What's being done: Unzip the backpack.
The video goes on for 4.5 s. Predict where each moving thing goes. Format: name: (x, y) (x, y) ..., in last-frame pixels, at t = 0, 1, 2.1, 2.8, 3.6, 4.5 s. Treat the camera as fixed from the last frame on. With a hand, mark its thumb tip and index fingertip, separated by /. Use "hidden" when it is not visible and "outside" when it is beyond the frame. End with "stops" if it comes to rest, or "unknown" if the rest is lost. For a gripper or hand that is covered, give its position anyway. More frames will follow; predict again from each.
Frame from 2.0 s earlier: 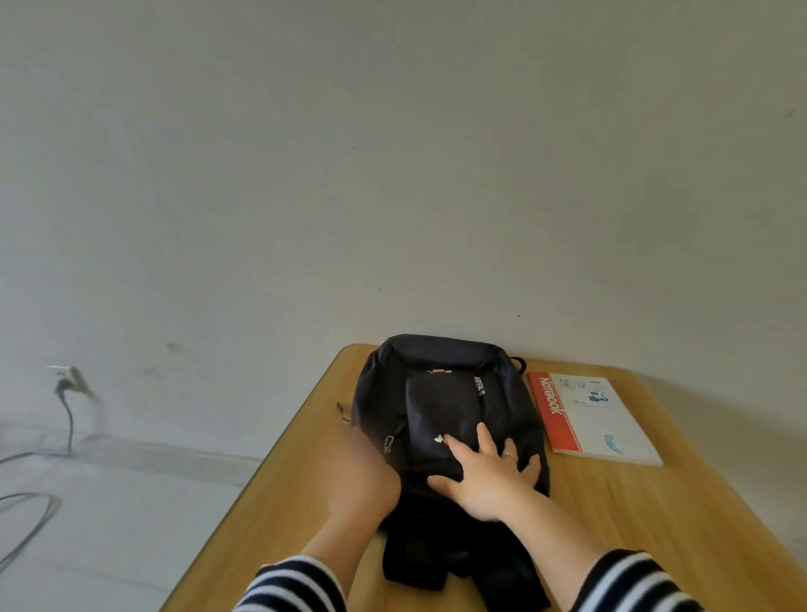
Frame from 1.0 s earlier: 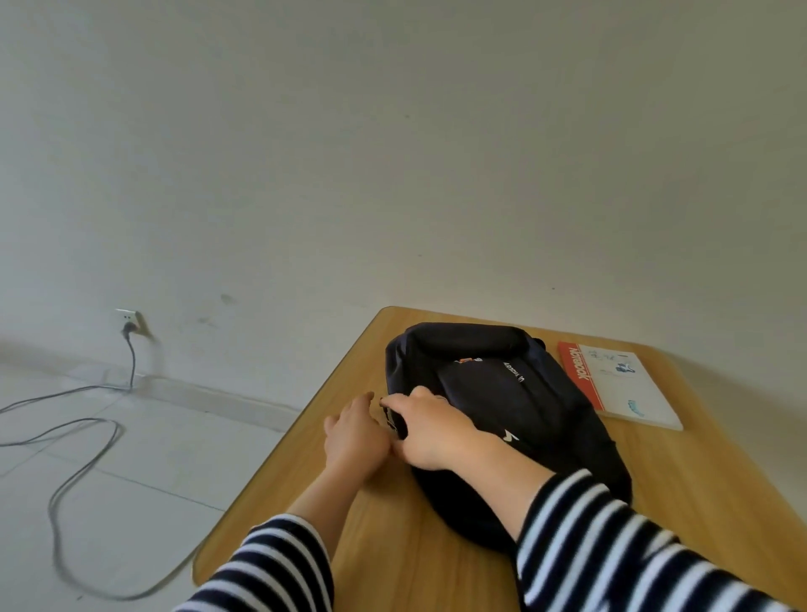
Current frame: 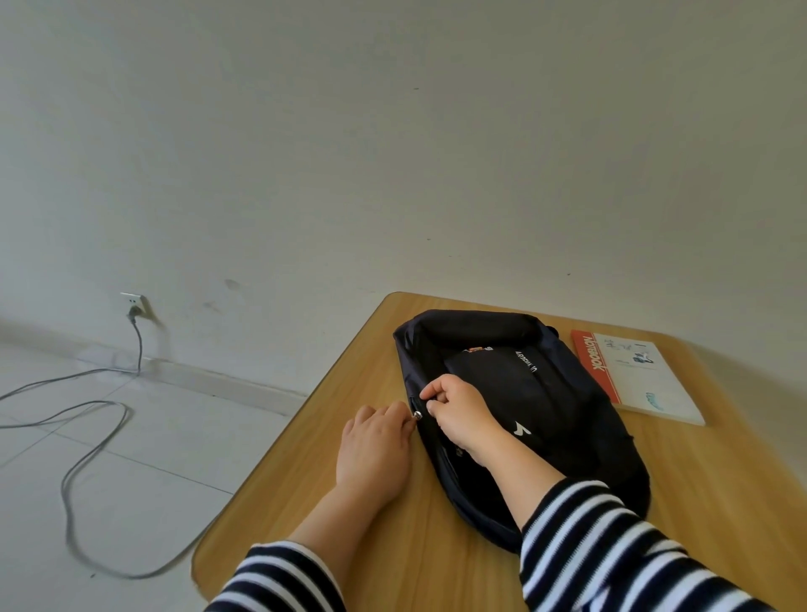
left hand: (409, 411)/(410, 426) (416, 415)/(418, 430) (454, 464)/(463, 472) (436, 415)/(454, 427) (476, 494)/(475, 465) (494, 496)/(485, 455)
right hand: (431, 401)/(420, 394) (429, 403)/(453, 418) (430, 402)/(445, 417) (444, 460)/(448, 459) (495, 493)/(489, 494) (540, 503)/(528, 505)

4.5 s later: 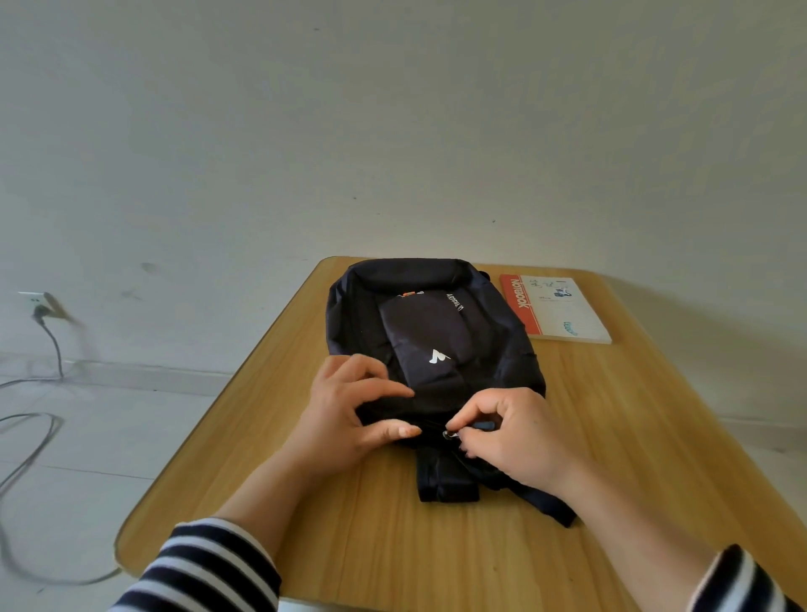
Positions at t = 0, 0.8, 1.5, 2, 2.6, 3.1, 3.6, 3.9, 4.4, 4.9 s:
black backpack: (432, 350) (426, 345) (428, 346) (437, 346) (430, 345) (426, 342) (419, 341) (415, 341) (413, 346) (413, 348)
left hand: (415, 427)/(410, 395) (420, 424)/(414, 420) (468, 433)/(453, 429) (514, 401)/(494, 396) (525, 369)/(486, 385) (493, 355)/(479, 372) (475, 340)/(472, 358) (475, 317)/(461, 352) (460, 342)/(447, 358) (459, 342)/(449, 361)
right hand: (460, 428)/(448, 431) (496, 424)/(481, 422) (519, 400)/(507, 393) (526, 390)/(519, 381) (524, 369)/(521, 358) (505, 348)/(500, 336) (488, 336)/(485, 326) (488, 333)/(483, 323) (492, 333)/(488, 322) (495, 320)/(490, 310)

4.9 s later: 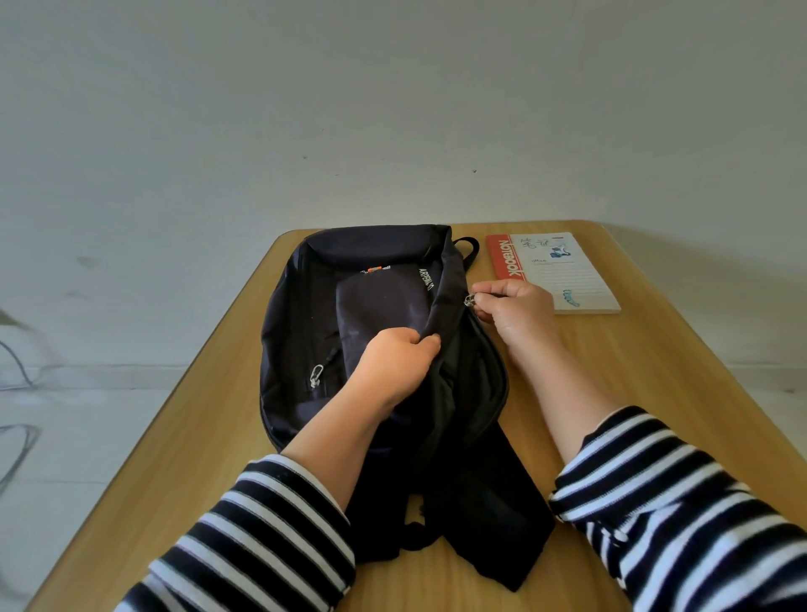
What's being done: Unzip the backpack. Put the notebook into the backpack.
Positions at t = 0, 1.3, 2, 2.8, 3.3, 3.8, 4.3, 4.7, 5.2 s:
red and white notebook: (551, 271) (551, 271) (551, 271) (551, 271) (551, 271) (551, 271) (548, 264) (553, 264) (579, 278)
left hand: (437, 332)/(424, 359) (416, 327)/(427, 349) (277, 376)/(306, 343) (283, 291)/(278, 318) (285, 294)/(275, 310) (527, 275)/(504, 242) (570, 273)/(518, 269) (550, 281)/(523, 274) (544, 282)/(546, 286)
right hand: (480, 298)/(473, 287) (484, 348)/(456, 347) (461, 251)/(457, 272) (462, 257)/(484, 282) (492, 268)/(497, 263) (568, 264)/(581, 257) (567, 275)/(589, 271) (582, 287)/(599, 279) (640, 309)/(632, 298)

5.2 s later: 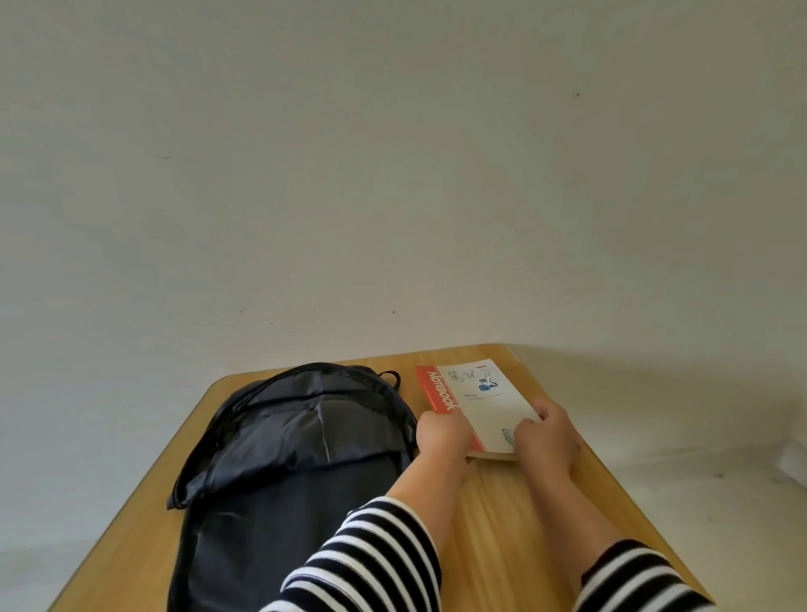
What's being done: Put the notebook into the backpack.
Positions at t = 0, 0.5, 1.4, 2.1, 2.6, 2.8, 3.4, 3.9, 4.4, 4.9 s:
black backpack: (300, 492) (300, 492) (318, 505) (320, 501) (319, 501) (320, 504) (326, 502) (322, 500) (315, 507) (302, 515)
red and white notebook: (482, 408) (425, 409) (320, 505) (321, 558) (316, 474) (315, 488) (317, 497) (317, 497) (317, 497) hidden
left hand: (453, 415)/(457, 417) (382, 418)/(386, 411) (233, 485)/(226, 452) (239, 413)/(239, 414) (235, 415)/(241, 415) (241, 433)/(246, 427) (221, 430)/(208, 421) (198, 418)/(211, 431) (198, 470)/(224, 469) (152, 548)/(191, 595)
right hand: (536, 431)/(526, 423) (457, 398)/(485, 395) (344, 476)/(354, 469) (333, 521)/(331, 510) (338, 449)/(346, 449) (337, 447)/(351, 464) (378, 405)/(403, 385) (397, 424)/(382, 403) (410, 456)/(393, 440) (445, 489)/(418, 507)

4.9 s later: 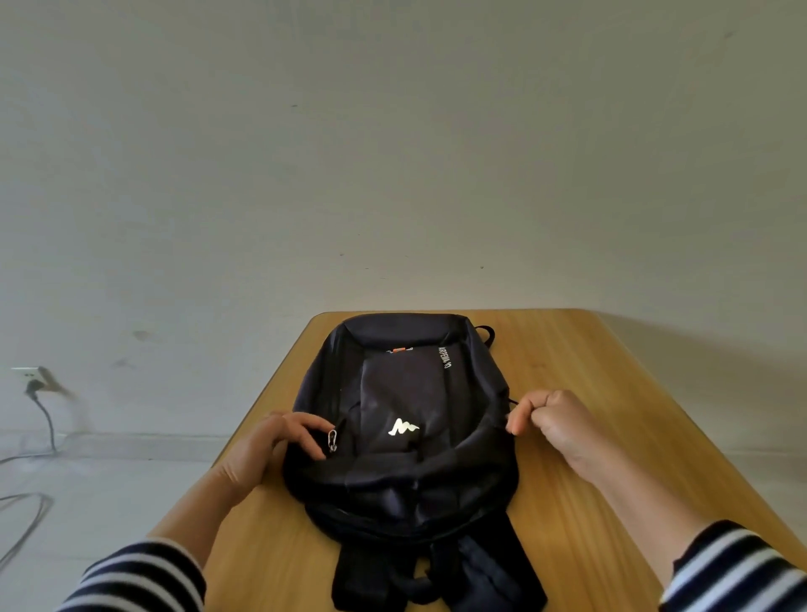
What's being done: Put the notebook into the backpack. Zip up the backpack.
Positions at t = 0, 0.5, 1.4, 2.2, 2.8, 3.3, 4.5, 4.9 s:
black backpack: (403, 427) (399, 424) (397, 424) (400, 404) (403, 397) stops
left hand: (299, 424)/(321, 467) (487, 386)/(481, 382) (473, 387)/(471, 398) (472, 368)/(471, 381) (505, 364)/(470, 396) (481, 379)/(472, 397) (483, 380)/(465, 400) (485, 376)/(473, 398)
right hand: (534, 425)/(513, 433) (505, 398)/(496, 395) (500, 400)/(501, 404) (505, 397)/(503, 406) (508, 399)/(502, 400) (505, 411)/(509, 423) (486, 448)/(498, 453) (463, 465)/(473, 472)

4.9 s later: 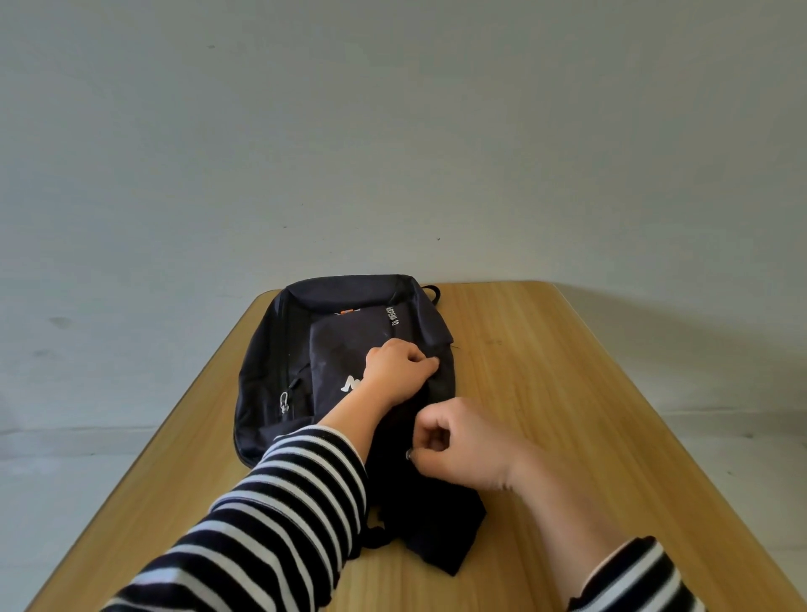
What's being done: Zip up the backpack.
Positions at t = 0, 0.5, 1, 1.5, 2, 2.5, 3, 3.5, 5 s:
black backpack: (345, 381) (345, 382) (345, 381) (352, 376) (348, 373) (350, 369) (346, 369) (349, 366) (356, 363)
left hand: (437, 355)/(424, 379) (404, 409)/(405, 464) (407, 454)/(408, 476) (361, 457)/(365, 476) (346, 461)/(357, 471) (326, 442)/(340, 449) (326, 443)/(340, 439) (317, 439)/(319, 445) (286, 402)/(290, 403)
right hand: (408, 454)/(418, 461) (400, 441)/(412, 447) (420, 453)/(398, 433) (425, 429)/(423, 432) (374, 453)/(368, 444) (390, 434)/(395, 438) (362, 445)/(358, 429) (367, 429)/(364, 430) (325, 406)/(328, 415)

